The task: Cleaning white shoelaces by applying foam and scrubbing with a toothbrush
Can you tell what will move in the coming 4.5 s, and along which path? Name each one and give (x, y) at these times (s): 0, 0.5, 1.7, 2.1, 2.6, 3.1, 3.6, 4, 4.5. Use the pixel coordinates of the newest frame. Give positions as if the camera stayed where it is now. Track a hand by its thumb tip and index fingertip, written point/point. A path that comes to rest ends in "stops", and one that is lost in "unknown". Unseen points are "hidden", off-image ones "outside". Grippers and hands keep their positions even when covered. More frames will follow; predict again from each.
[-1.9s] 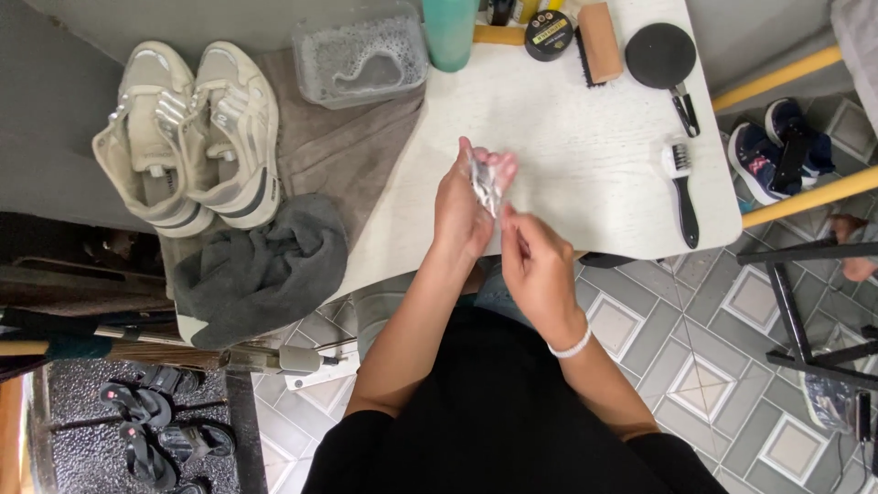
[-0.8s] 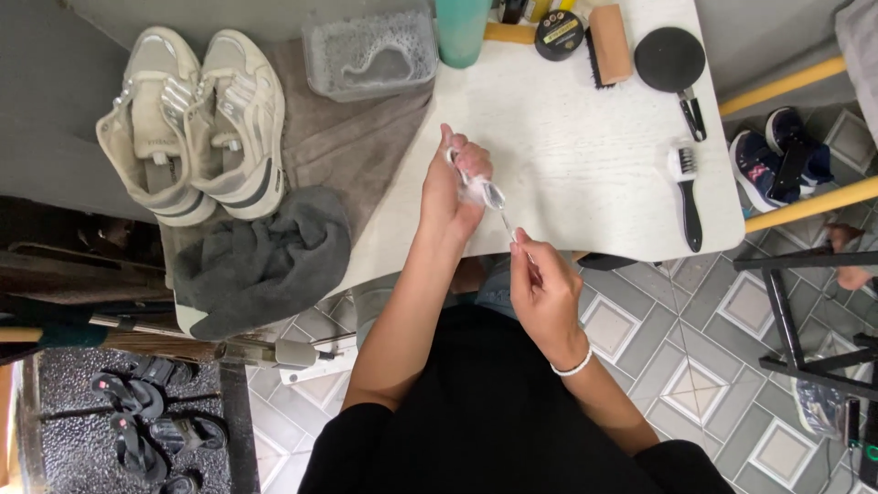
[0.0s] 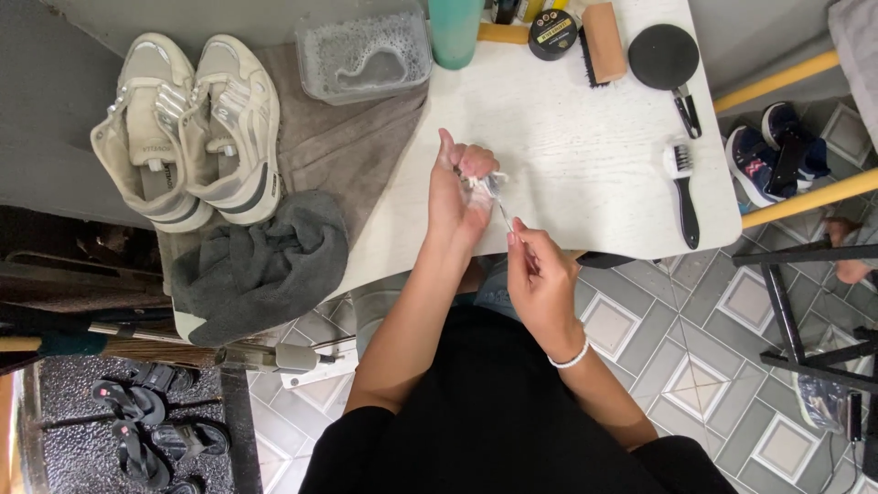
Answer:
white shoelace: (480, 182) (464, 173) (481, 180) (483, 185) (487, 189) (476, 188) (477, 188) (465, 183) (471, 183)
clear toothbrush: (506, 217) (499, 217) (498, 198) (495, 203) (496, 209) (493, 220) (491, 217) stops
left hand: (439, 129)/(455, 159) (445, 131)/(459, 163) (455, 133)/(483, 165) (473, 143)/(490, 129) (466, 140)/(468, 122) (462, 138)/(472, 118) (456, 136)/(475, 122) (439, 132)/(460, 119) (449, 137)/(469, 125)
right hand: (515, 237)/(511, 244) (513, 235)/(508, 241) (509, 216)/(501, 221) (504, 219)/(496, 228) (505, 228)/(495, 242) (504, 241)/(496, 258) (494, 242)/(491, 249) (493, 244)/(488, 262) (499, 233)/(489, 249)

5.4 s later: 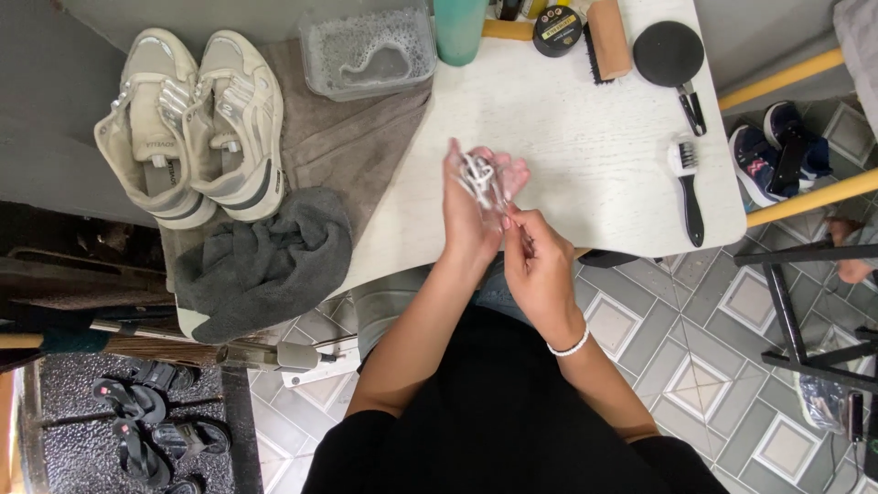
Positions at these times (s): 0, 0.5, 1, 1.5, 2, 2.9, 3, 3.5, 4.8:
left hand: (450, 141)/(486, 157) (463, 132)/(489, 139) (465, 131)/(483, 140) (452, 131)/(470, 136) (437, 126)/(449, 161) (467, 151)/(479, 156) (469, 158)/(468, 172) (479, 170)/(472, 177) (476, 131)/(506, 132)
right hand: (513, 222)/(507, 231) (518, 229)/(515, 240) (509, 234)/(505, 251) (519, 240)/(515, 256) (508, 235)/(505, 247) (523, 235)/(518, 246) (531, 230)/(525, 242) (533, 234)/(527, 238) (511, 221)/(503, 235)

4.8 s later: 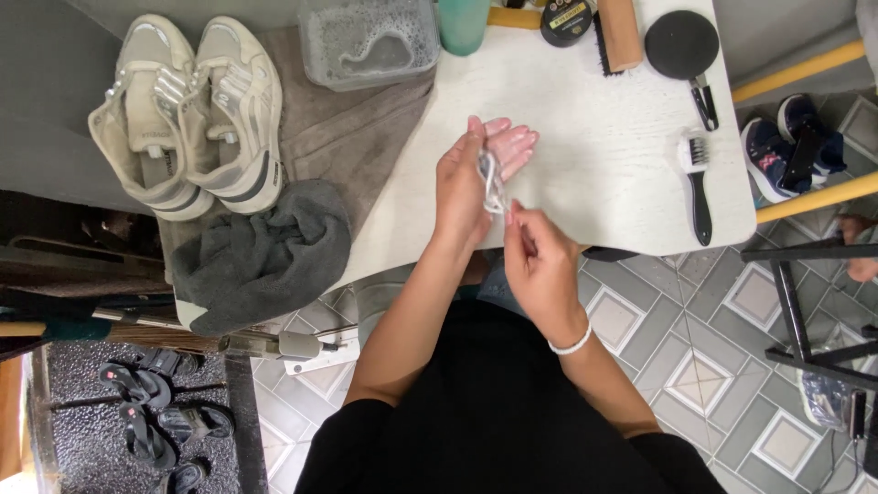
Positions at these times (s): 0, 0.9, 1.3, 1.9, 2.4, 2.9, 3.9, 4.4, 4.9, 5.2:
white shoelace: (490, 181) (476, 169) (468, 172) (488, 172) (492, 174) (493, 175) (483, 171) (439, 185) (464, 185) (464, 153)
clear toothbrush: (505, 202) (500, 208) (500, 219) (509, 196) (513, 205) (513, 201) (502, 208) (441, 58) (438, 52) (493, 156)
left hand: (476, 121)/(507, 121) (455, 116)/(480, 146) (460, 121)/(472, 114) (466, 128)/(492, 148) (462, 120)/(511, 134) (471, 127)/(512, 136) (470, 122)/(503, 131) (436, 146)/(435, 181) (458, 145)/(471, 154) (454, 120)/(477, 118)
right hand: (512, 215)/(503, 229) (507, 222)/(502, 230) (515, 242)/(513, 248) (517, 211)/(513, 221) (517, 214)/(515, 231) (519, 215)/(518, 238) (511, 230)/(510, 252) (453, 70)/(458, 72) (457, 68)/(457, 64) (508, 172)/(501, 179)

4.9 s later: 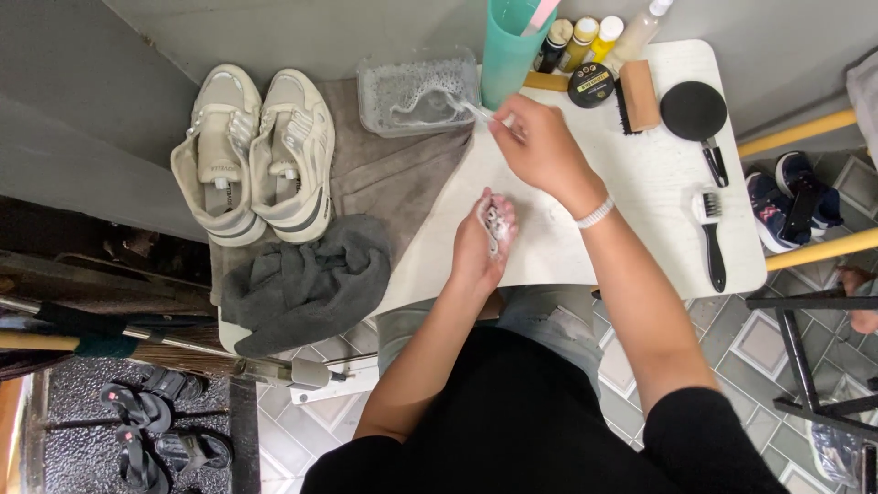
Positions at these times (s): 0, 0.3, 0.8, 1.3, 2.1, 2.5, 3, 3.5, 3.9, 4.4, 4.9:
white shoelace: (492, 228) (492, 199) (497, 203) (513, 213) (505, 214) (517, 218) (521, 222) (514, 221) (502, 217) (497, 218) (523, 218)
clear toothbrush: (480, 113) (526, 204) (527, 244) (535, 239) (534, 241) (539, 244) (542, 245) (542, 255) (550, 265) (541, 264) (548, 254)
left hand: (488, 192)/(501, 200) (486, 170)/(505, 168) (481, 170)/(499, 170) (502, 174)/(523, 182) (495, 175)/(504, 193) (507, 177)/(515, 199) (519, 177)/(522, 208) (502, 168)/(515, 191) (488, 177)/(496, 188) (483, 178)/(485, 196) (538, 192)/(532, 214)
right hand: (496, 127)/(496, 123) (540, 219)/(533, 225) (535, 264)/(533, 279) (546, 250)/(541, 269) (543, 256)/(537, 274) (544, 260)/(538, 276) (550, 258)/(546, 270) (550, 270)/(542, 283) (564, 283)/(557, 288) (551, 279)/(548, 285) (558, 266)/(556, 279)

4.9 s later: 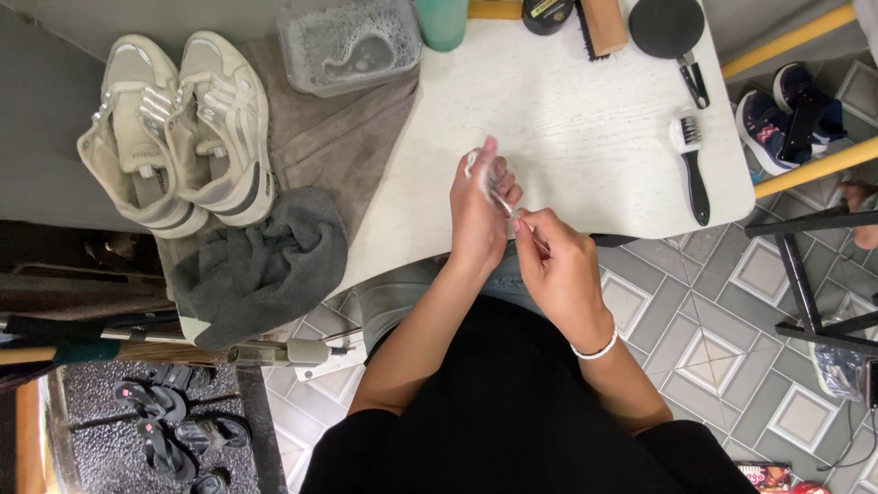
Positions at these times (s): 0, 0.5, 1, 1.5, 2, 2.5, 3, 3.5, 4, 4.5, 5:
white shoelace: (480, 172) (463, 175) (489, 178) (466, 182) (461, 170) (485, 184) (475, 186) (484, 185) (460, 176) (475, 185) (474, 174)
clear toothbrush: (510, 209) (494, 225) (510, 202) (500, 224) (505, 221) (512, 202) (519, 194) (504, 197) (507, 214) (498, 216) (493, 209)
left hand: (492, 141)/(489, 166) (450, 141)/(465, 159) (473, 143)/(498, 169) (446, 143)/(467, 158) (415, 131)/(451, 157) (476, 147)/(494, 156) (479, 156)/(487, 132) (469, 138)/(493, 128) (444, 134)/(463, 119) (458, 142)/(475, 134) (452, 133)/(468, 124)
right hand: (522, 220)/(522, 235) (505, 245)/(505, 248) (520, 216)/(519, 228) (510, 243)/(510, 254) (521, 240)/(518, 253) (518, 209)/(517, 222) (532, 210)/(526, 225) (512, 216)/(511, 237) (522, 234)/(520, 253) (506, 235)/(504, 252) (502, 225)/(505, 247)

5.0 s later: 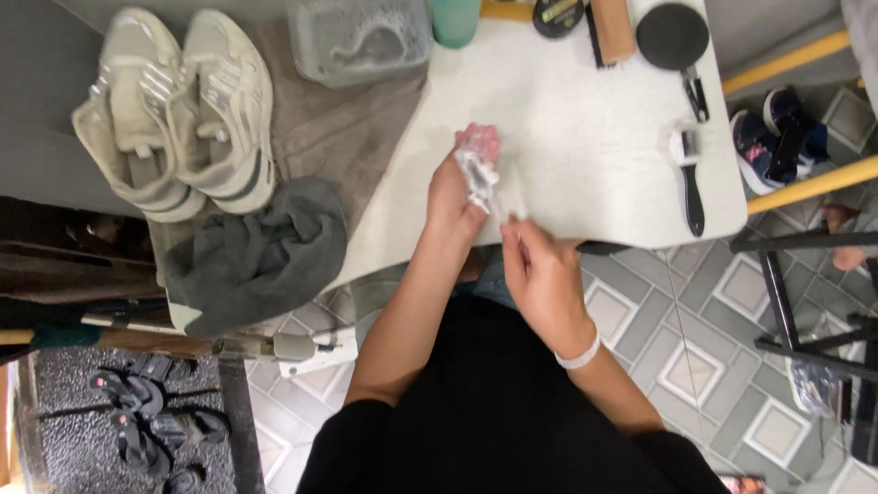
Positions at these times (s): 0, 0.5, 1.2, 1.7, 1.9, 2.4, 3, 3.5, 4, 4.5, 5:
white shoelace: (477, 176) (473, 172) (480, 173) (464, 170) (479, 176) (474, 168) (488, 177) (476, 177) (459, 170) (476, 173) (488, 178)
clear toothbrush: (498, 210) (526, 214) (509, 216) (514, 218) (506, 217) (521, 215) (510, 210) (513, 207) (518, 213) (512, 207) (514, 206)
left hand: (458, 133)/(473, 126) (451, 119)/(474, 122) (467, 129)/(481, 150) (447, 119)/(452, 152) (463, 122)/(470, 159) (450, 114)/(464, 146) (482, 130)/(488, 163) (460, 118)/(473, 152) (436, 119)/(451, 147) (449, 122)/(487, 142) (459, 124)/(490, 161)
right hand: (507, 227)/(508, 248) (537, 235)/(531, 245) (520, 227)/(518, 243) (527, 241)/(520, 245) (518, 234)/(510, 242) (534, 236)/(528, 236) (521, 224)/(516, 229) (525, 227)/(520, 238) (530, 233)/(527, 241) (518, 217)/(517, 225) (520, 209)/(517, 219)

